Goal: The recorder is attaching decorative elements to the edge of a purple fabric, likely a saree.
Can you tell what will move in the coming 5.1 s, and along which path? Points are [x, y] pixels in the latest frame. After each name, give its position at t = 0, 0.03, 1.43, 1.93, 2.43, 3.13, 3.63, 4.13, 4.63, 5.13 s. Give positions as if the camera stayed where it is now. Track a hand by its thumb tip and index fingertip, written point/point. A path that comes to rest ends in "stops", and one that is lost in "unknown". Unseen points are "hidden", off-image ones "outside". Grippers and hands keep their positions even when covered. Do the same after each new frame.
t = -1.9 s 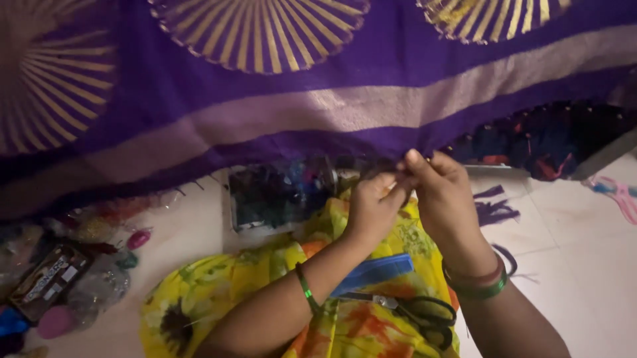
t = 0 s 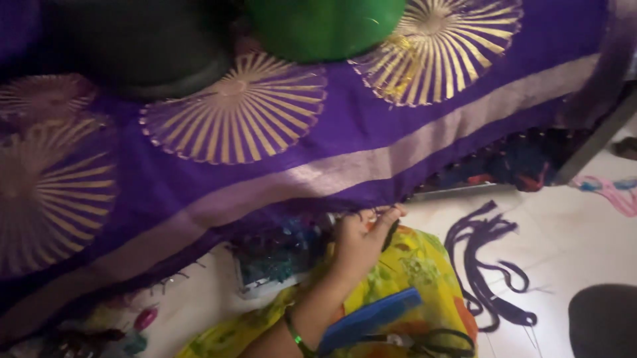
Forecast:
purple saree with gold pattern: [289, 164] [290, 165] [263, 160] [257, 155] [262, 163] [266, 162] [266, 157] [264, 157] [253, 162] [261, 156]
purple thread bundle with needle: [390, 235] [390, 235] [379, 236] [372, 227] [384, 231] [384, 233] [367, 246] [349, 229] [343, 229] [347, 256]
thin gold thread: hidden hidden hidden hidden hidden [378, 261] hidden hidden hidden [373, 208]
left hand: [398, 211]/[400, 208] [398, 212]/[400, 209] [378, 211]/[388, 214] [370, 200]/[380, 204] [382, 214]/[391, 217] [382, 215]/[391, 220] [380, 227]/[384, 222] [363, 220]/[366, 213] [351, 217]/[345, 210] [363, 221]/[365, 213]
right hand: [564, 232]/[559, 215] [564, 232]/[559, 215] [481, 280]/[480, 281] [597, 266]/[595, 254] [384, 252]/[398, 231] [380, 266]/[389, 237] [412, 203]/[413, 200] [355, 212]/[336, 200] [344, 198]/[335, 190] [389, 222]/[385, 211]

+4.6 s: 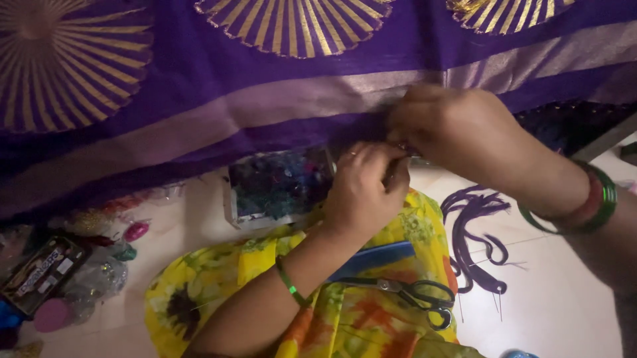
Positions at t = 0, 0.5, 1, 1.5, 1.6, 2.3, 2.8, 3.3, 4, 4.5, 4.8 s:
purple saree with gold pattern: [304, 80] [306, 79] [311, 74] [300, 73] [302, 76] [318, 76] [303, 77] [305, 74] [299, 77] stops
purple thread bundle with needle: [391, 173] [380, 205] [378, 173] [389, 196] [386, 203] [391, 201] [395, 199] [409, 186] [416, 158] stops
thin gold thread: hidden [424, 158] [417, 160] [409, 163] [423, 161] [423, 162] [423, 163] [424, 154] [420, 161] [429, 170] [426, 167]
left hand: [402, 162]/[399, 153] [406, 172]/[409, 164] [407, 166]/[406, 156] [409, 170]/[409, 163] [408, 172]/[410, 163] [409, 174]/[414, 160] [419, 170]/[415, 162] [418, 152]/[409, 162] [419, 174]/[418, 170] [426, 177]/[428, 174] [418, 173]/[416, 170]
right hand: [403, 138]/[395, 128] [439, 176]/[437, 164] [410, 146]/[404, 140] [419, 176]/[416, 158] [440, 171]/[437, 161] [419, 144]/[416, 140] [436, 161]/[432, 158] [434, 160]/[426, 158] [430, 161]/[432, 154] [457, 183]/[443, 168] [443, 168]/[442, 134]

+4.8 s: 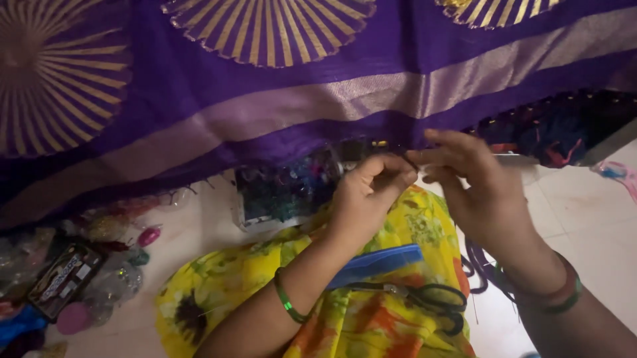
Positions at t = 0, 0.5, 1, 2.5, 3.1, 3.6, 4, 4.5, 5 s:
purple thread bundle with needle: [406, 163] [405, 181] [405, 200] [420, 183] [422, 181] [411, 185] [411, 183] [410, 179] [401, 189]
left hand: [413, 176]/[411, 173] [400, 173]/[406, 164] [414, 177]/[411, 179] [415, 170]/[409, 169] [411, 174]/[409, 166] [400, 171]/[408, 155] [403, 170]/[408, 160] [401, 157]/[399, 160] [417, 173]/[419, 166]
right hand: [435, 172]/[432, 138] [422, 173]/[416, 160] [462, 161]/[462, 155] [451, 176]/[443, 161] [451, 169]/[438, 159] [444, 173]/[432, 161] [444, 174]/[429, 162] [444, 179]/[423, 169] [435, 187]/[436, 179]

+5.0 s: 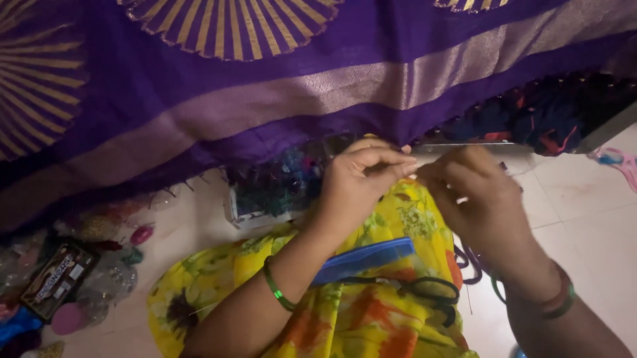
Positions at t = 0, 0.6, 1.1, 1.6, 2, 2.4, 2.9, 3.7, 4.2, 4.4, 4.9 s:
purple saree with gold pattern: [259, 82] [243, 89] [219, 97] [223, 93] [251, 92] [266, 96] [220, 95] [226, 85] [242, 91] [243, 92] [243, 84]
black-handled scissors: [405, 286] [405, 286] [405, 286] [405, 286] [405, 286] [405, 286] [398, 284] [479, 233] [477, 225] [506, 223] [520, 186]
purple thread bundle with needle: [391, 184] [382, 196] [403, 175] [407, 159] [408, 175] [398, 192] [390, 148] [392, 144] [376, 186] [373, 178] [386, 165]
thin gold thread: [414, 175] [386, 140] [409, 161] [415, 162] [421, 162] [412, 163] [397, 153] [385, 151] [388, 157] hidden hidden
left hand: [407, 167]/[409, 160] [384, 167]/[386, 160] [402, 168]/[396, 163] [413, 174]/[407, 167] [392, 161]/[393, 157] [396, 174]/[389, 179] [395, 165]/[387, 161] [379, 160]/[373, 162] [379, 160]/[375, 162] [393, 132]/[387, 116] [393, 145]/[402, 142]
right hand: [425, 181]/[426, 173] [407, 167]/[395, 156] [426, 164]/[425, 153] [428, 180]/[433, 162] [451, 168]/[459, 164] [429, 192]/[432, 190] [420, 310]/[393, 286] [496, 300]/[500, 286] [492, 275]/[512, 267] [521, 274]/[535, 258] [531, 243]/[559, 210]

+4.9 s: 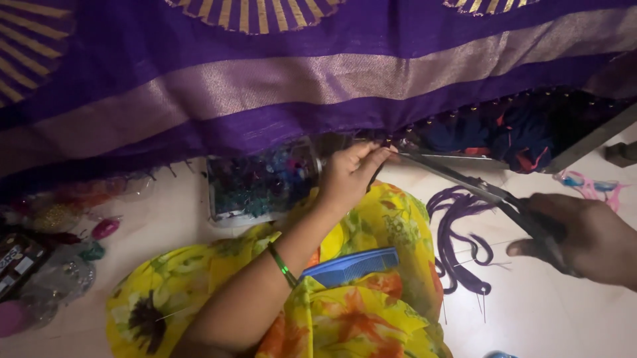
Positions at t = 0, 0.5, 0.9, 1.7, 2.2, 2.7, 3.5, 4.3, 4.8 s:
purple saree with gold pattern: [273, 62] [272, 61] [234, 113] [234, 113] [234, 113] [234, 113] [234, 113] [298, 88] [302, 88]
black-handled scissors: [498, 196] [460, 164] [468, 189] [391, 296] stops
purple thread bundle with needle: [376, 171] [375, 176] [366, 183] [339, 225] [324, 226] [318, 208] [493, 209] [385, 213] [433, 215]
left hand: [385, 152]/[393, 151] [380, 157]/[376, 163] [377, 156]/[382, 156] [313, 245]/[322, 251] [283, 210]/[293, 212] [256, 197]/[267, 199] [338, 235]/[341, 231] [406, 155]/[410, 156] [387, 145]/[393, 158]
right hand: [505, 252]/[529, 222] [485, 219]/[511, 191] [494, 235]/[498, 209] [355, 193]/[359, 187] [355, 226]/[353, 217] [385, 201]/[383, 181] [573, 191]/[551, 193] [392, 230]/[393, 219] [464, 195]/[470, 188]

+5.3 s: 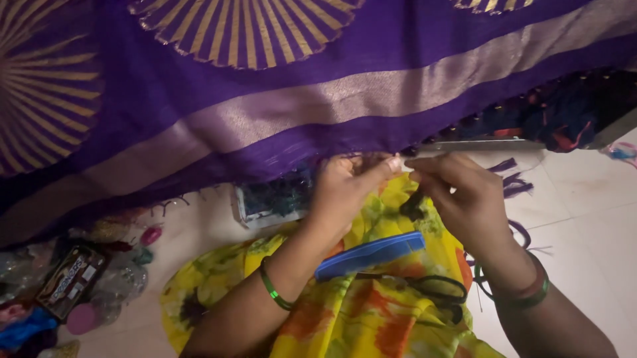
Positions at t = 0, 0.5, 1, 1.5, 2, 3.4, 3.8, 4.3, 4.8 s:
purple saree with gold pattern: [277, 89] [273, 89] [272, 87] [271, 87] [269, 89] [255, 88] [266, 86] [272, 83] [271, 89]
purple thread bundle with needle: [415, 202] [413, 164] [407, 164] [407, 165] [402, 174] [468, 107] [483, 112] [428, 211] [398, 177]
left hand: [393, 164]/[395, 163] [397, 174]/[395, 171] [394, 174]/[395, 170] [395, 175]/[396, 170] [392, 177]/[394, 170] [413, 156]/[421, 166] [406, 158]/[416, 170] [396, 168]/[394, 170] [393, 174]/[406, 169]
right hand: [417, 180]/[418, 166] [425, 166]/[414, 154] [425, 163]/[414, 154] [422, 163]/[414, 154] [417, 173]/[426, 160] [609, 46]/[629, 30] [467, 215]/[457, 216] [440, 283]/[420, 290] [412, 156]/[403, 162]

